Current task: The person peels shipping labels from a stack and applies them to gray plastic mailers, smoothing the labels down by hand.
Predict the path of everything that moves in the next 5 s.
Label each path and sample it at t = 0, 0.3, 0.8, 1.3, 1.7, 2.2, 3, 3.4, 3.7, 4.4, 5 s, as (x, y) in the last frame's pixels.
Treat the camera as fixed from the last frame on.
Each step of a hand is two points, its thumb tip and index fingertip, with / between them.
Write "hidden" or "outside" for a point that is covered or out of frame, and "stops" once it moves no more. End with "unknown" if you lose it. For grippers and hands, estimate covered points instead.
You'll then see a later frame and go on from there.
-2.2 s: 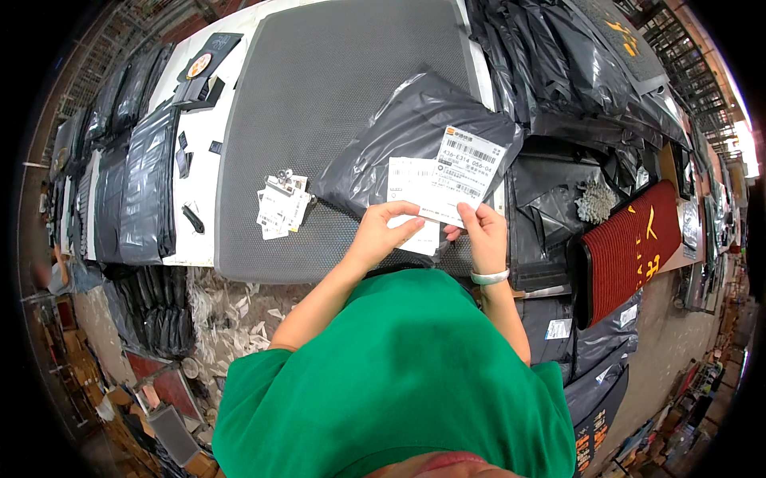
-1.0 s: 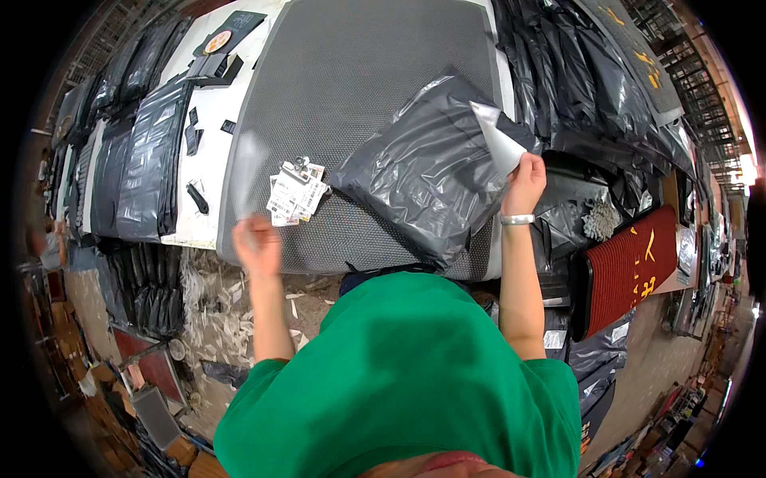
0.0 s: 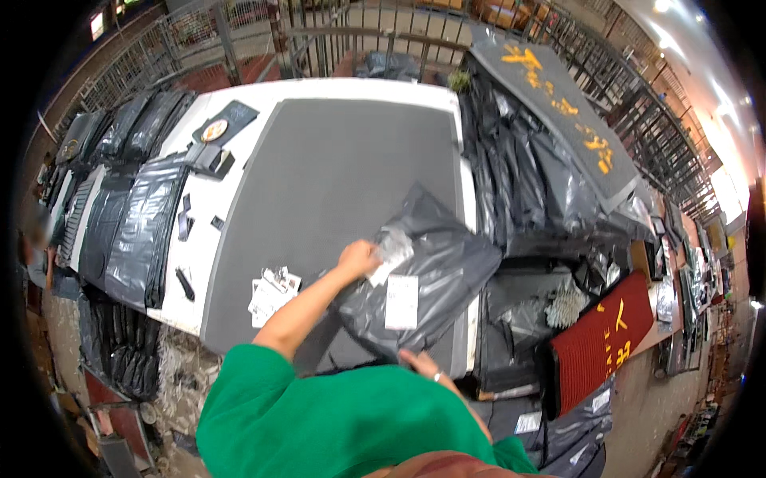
stack of shipping labels: (390, 255) (361, 184) (364, 204) (523, 227) (410, 245) (407, 248) (467, 229) (490, 204) (484, 187) (475, 187) (441, 208)
white shipping label: (402, 301) (360, 225) hidden hidden hidden hidden hidden hidden hidden hidden hidden
small gray plastic mailer: (419, 277) (400, 151) hidden hidden hidden hidden hidden hidden hidden hidden hidden
large gray plastic mailer: hidden hidden (577, 174) (577, 174) (577, 174) (577, 174) (562, 219) (592, 233) (570, 203) (558, 217) (492, 251)
gray doormat with yellow characters: (557, 108) (557, 108) (557, 108) (557, 108) (558, 94) (553, 77) (560, 91) stops
left hand: (381, 265)/(378, 255) (334, 185)/(331, 177) (357, 218)/(359, 208) (510, 232)/(511, 228) (408, 253)/(410, 246) (404, 256)/(407, 253) (467, 235)/(470, 234) (491, 209)/(494, 206) (493, 202)/(497, 200) (481, 204)/(485, 200) (414, 223)/(421, 224)
right hand: (401, 350)/(403, 354) (368, 277)/(369, 259) (403, 197)/(392, 182) (605, 212)/(605, 207) (569, 120)/(571, 112) (512, 65)/(528, 72) (579, 268)/(575, 265) (587, 270)/(584, 268) (592, 269)/(589, 267) (598, 284)/(595, 281) (585, 278)/(583, 274)

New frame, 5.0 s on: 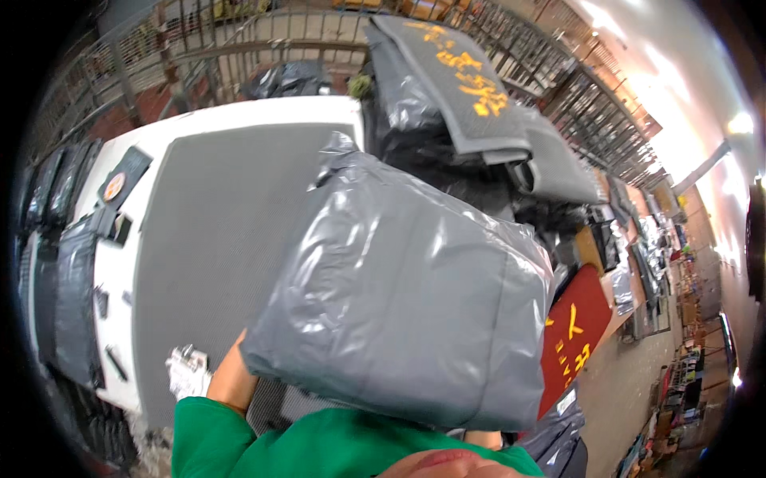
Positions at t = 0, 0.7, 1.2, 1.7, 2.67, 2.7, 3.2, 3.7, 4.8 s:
stack of shipping labels: (327, 267) (212, 386) (277, 450) (314, 460) outside outside outside (103, 426) (110, 153)
white shipping label: hidden hidden (331, 450) (369, 441) (311, 445) (309, 446) (329, 454) (299, 407) hidden
large gray plastic mailer: (407, 293) (298, 426) (298, 426) (298, 426) (298, 426) (298, 426) (298, 426) (298, 426) outside
left hand: (309, 277)/(319, 275) (214, 409)/(209, 386) (272, 457)/(229, 414) (316, 469)/(317, 458) (322, 472)/(320, 469) (322, 473)/(319, 469) outside (108, 437)/(97, 425) (105, 175)/(121, 145)
right hand: (525, 296)/(523, 290) (417, 474)/(414, 452) (339, 467)/(334, 459) (373, 465)/(358, 456) outside outside (373, 444)/(367, 441) (313, 426)/(303, 401) outside

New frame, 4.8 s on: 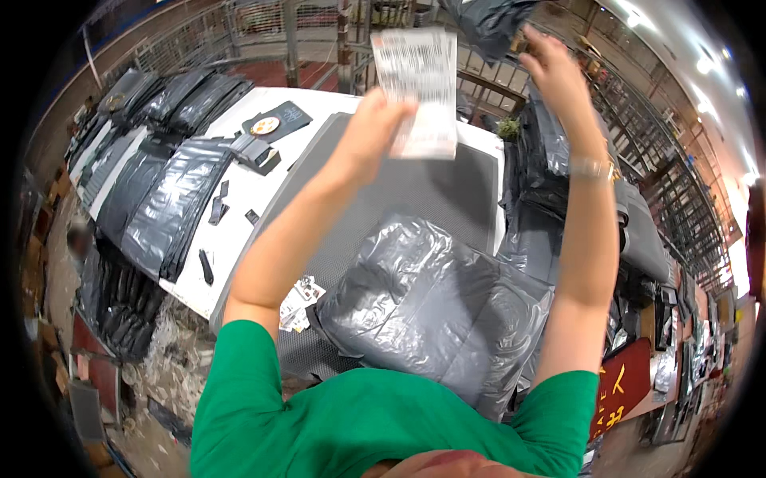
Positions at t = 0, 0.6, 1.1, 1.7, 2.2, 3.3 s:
stack of shipping labels: (418, 93) (406, 287) (409, 351) (288, 352) (303, 371) (321, 279)
white shipping label: hidden (449, 279) (466, 301) (367, 299) (365, 302) (412, 291)
left hand: (414, 103)/(422, 94) (408, 298)/(400, 248) (413, 353)/(415, 347) (273, 347)/(286, 330) (303, 392)/(301, 387) (319, 283)/(320, 272)
right hand: (530, 60)/(533, 43) (463, 303)/(475, 294) (475, 329)/(487, 319) (540, 294)/(533, 294) (383, 319)/(346, 326) (420, 340)/(431, 308)

